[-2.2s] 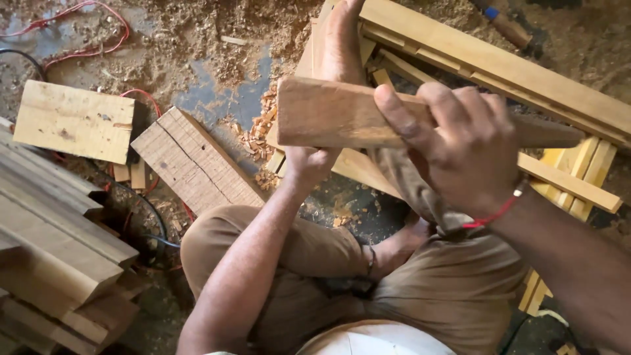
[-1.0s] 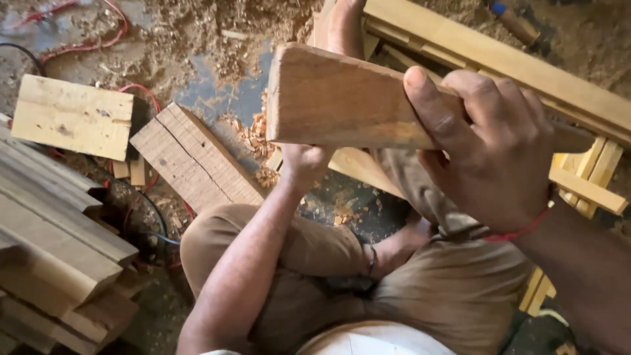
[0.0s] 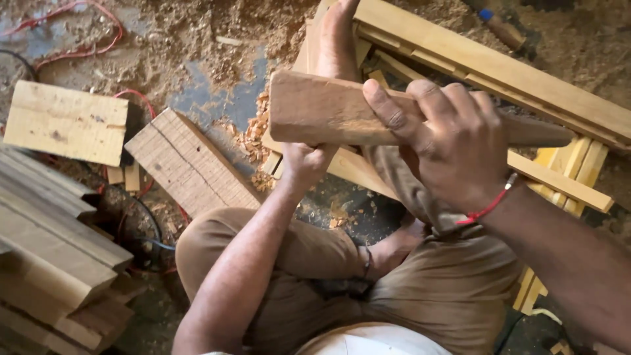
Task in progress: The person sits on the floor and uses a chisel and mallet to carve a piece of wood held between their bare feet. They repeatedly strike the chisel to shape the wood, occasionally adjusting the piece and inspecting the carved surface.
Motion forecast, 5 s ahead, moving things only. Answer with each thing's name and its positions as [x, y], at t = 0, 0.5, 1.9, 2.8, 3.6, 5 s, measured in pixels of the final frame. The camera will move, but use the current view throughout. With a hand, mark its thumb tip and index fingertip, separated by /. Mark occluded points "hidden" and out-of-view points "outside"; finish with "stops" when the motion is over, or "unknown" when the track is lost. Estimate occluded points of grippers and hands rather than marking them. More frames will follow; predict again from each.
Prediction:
dark wooden mallet: [389, 116] [407, 152] [375, 250] stops
wooden-handled chisel: hidden [302, 118] [406, 211] [399, 210] [392, 174] [420, 169]
thin pale wooden strip: [312, 47] [312, 47] [321, 108] [276, 120] [342, 174] [311, 86]
left hand: [340, 135]/[340, 130] [329, 125]/[323, 118] [327, 131]/[315, 127] [220, 79]/[225, 72] [337, 109]/[312, 99] [312, 125]/[297, 115]
right hand: [393, 123]/[372, 89] [415, 212]/[420, 142] [399, 248]/[388, 232] [395, 246]/[384, 231] [371, 211]/[374, 193] [388, 192]/[401, 182]

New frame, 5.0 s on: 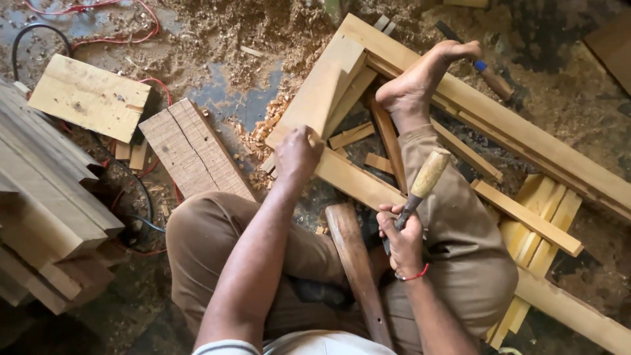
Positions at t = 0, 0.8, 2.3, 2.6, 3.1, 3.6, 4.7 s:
dark wooden mallet: [359, 271] [359, 271] [359, 271] [359, 271] [359, 271] [359, 271] [371, 261]
wooden-handled chisel: [414, 199] [413, 199] [430, 205] [442, 222] [403, 192] [336, 132] [378, 131]
thin pale wooden strip: [327, 106] [289, 104] [311, 99] [312, 92] [279, 112] stops
left hand: [320, 143]/[307, 132] [293, 117]/[293, 127] [319, 134]/[315, 133] [323, 129]/[317, 128] [359, 125]/[359, 103] [317, 77]/[319, 80] [406, 142]/[389, 124]
right hand: [382, 216]/[395, 209] [381, 216]/[394, 210] [396, 227]/[409, 219] [399, 250]/[413, 234] [370, 220]/[374, 208] [374, 191]/[365, 191] [358, 278]/[381, 231]

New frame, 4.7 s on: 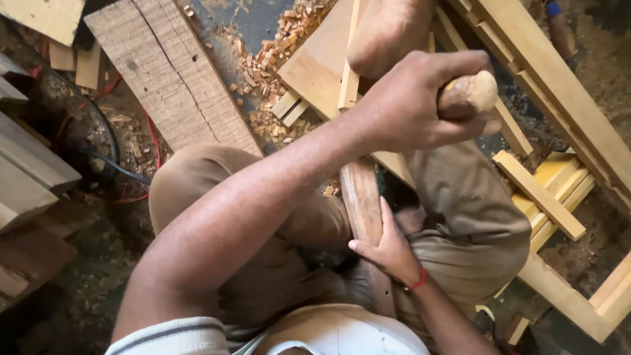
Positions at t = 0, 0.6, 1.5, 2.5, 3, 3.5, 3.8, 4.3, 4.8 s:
dark wooden mallet: [369, 227] [421, 246] [620, 132] [519, 106] outside outside [626, 137] [523, 96] [532, 95]
wooden-handled chisel: [458, 99] [449, 101] [442, 93] [439, 96] [437, 98] [437, 101] [442, 99] [437, 99] [432, 99]
left hand: [498, 126]/[478, 92] [468, 123]/[458, 100] [461, 117]/[464, 87] [457, 120]/[458, 88] [450, 120]/[451, 96] [459, 123]/[454, 100] [462, 122]/[459, 97] [457, 121]/[465, 87] [450, 119]/[457, 95]
right hand: [353, 244]/[384, 196] [412, 277]/[435, 212] [545, 179]/[621, 147] [521, 168]/[607, 122] [535, 176]/outside [533, 191]/outside [534, 192]/outside [542, 171]/[613, 133] [529, 168]/outside

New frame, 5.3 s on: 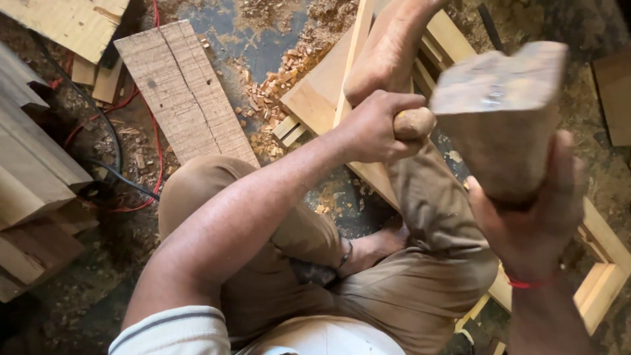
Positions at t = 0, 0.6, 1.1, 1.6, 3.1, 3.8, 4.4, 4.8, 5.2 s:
dark wooden mallet: [501, 133] [549, 142] [578, 114] [484, 114] [555, 127] [560, 131] [492, 121] [599, 176] [535, 113]
wooden-handled chisel: [410, 124] [420, 125] [423, 104] [412, 115] [432, 135] [432, 126] [423, 118] stops
left hand: [424, 146]/[426, 124] [427, 142]/[434, 120] [431, 128]/[437, 100] [425, 134]/[434, 103] [432, 149]/[449, 121] [434, 139]/[452, 104] [436, 136]/[443, 105] [431, 133]/[436, 110] [426, 135]/[437, 108]
right hand: [479, 187]/[563, 145] [497, 194]/[591, 157] [519, 175]/[560, 152] [490, 170]/[547, 133] [498, 185]/[585, 146] [502, 186]/[574, 149] [490, 174]/[557, 131] [529, 187]/[567, 168] [499, 171]/[568, 135]

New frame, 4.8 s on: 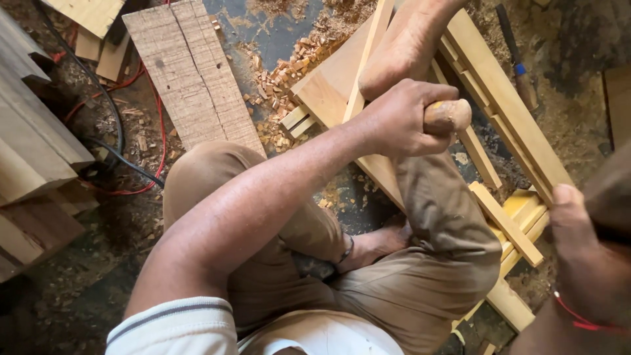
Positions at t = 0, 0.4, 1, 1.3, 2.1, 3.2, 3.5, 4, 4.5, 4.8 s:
dark wooden mallet: [611, 192] [554, 125] [602, 165] [591, 129] [572, 138] [413, 233] [402, 245] [408, 261] [417, 265] [419, 263]
wooden-handled chisel: [442, 117] [437, 118] [432, 117] [428, 118] [423, 123] [399, 208] [387, 220] [386, 235] [394, 238] [396, 237]
thin pale wooden strip: [368, 57] [368, 57] [368, 57] [368, 57] [368, 57] [378, 43] [383, 41] [393, 49] [385, 56] [386, 48]
left hand: [446, 138]/[452, 115] [440, 139]/[453, 113] [436, 137]/[448, 104] [427, 135]/[432, 119] [423, 143]/[434, 124] [369, 108]/[337, 91] [358, 97]/[348, 88] [361, 98]/[348, 89] [363, 99]/[342, 81] [359, 92]/[346, 83]
right hand: [539, 198]/[580, 182] [512, 180]/[587, 150] [494, 187]/[589, 149] [509, 191]/[607, 155] [485, 184]/[582, 156] [417, 246]/[391, 208] [405, 256]/[383, 218] [402, 284]/[384, 232] [409, 288]/[388, 238] [411, 288]/[387, 239]

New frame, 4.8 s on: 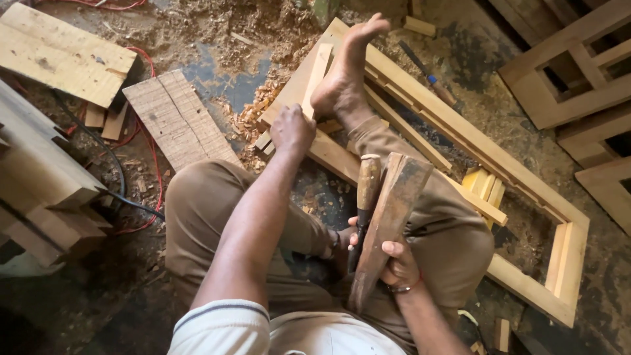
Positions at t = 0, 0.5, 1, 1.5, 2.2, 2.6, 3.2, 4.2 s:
dark wooden mallet: [389, 225] [381, 217] [366, 176] [381, 166] [379, 168] [449, 98] [384, 117] [363, 124]
wooden-handled chisel: [365, 210] [357, 205] [340, 158] [257, 92] [285, 120] [281, 122] hidden hidden
thin pale wooden strip: [315, 81] [311, 74] [298, 82] stops
left hand: [309, 120]/[298, 117] [312, 116]/[300, 119] [358, 134]/[346, 125] [292, 102]/[277, 93] [313, 125]/[300, 120] [307, 127]/[299, 124] [307, 138]/[305, 124] [306, 147]/[303, 129]
right hand: [387, 244]/[361, 218] [383, 237]/[355, 212] [366, 196]/[338, 176] [387, 177]/[368, 157] [375, 179]/[363, 157] [396, 139]/[439, 105] [375, 133]/[393, 80] [364, 132]/[376, 94]

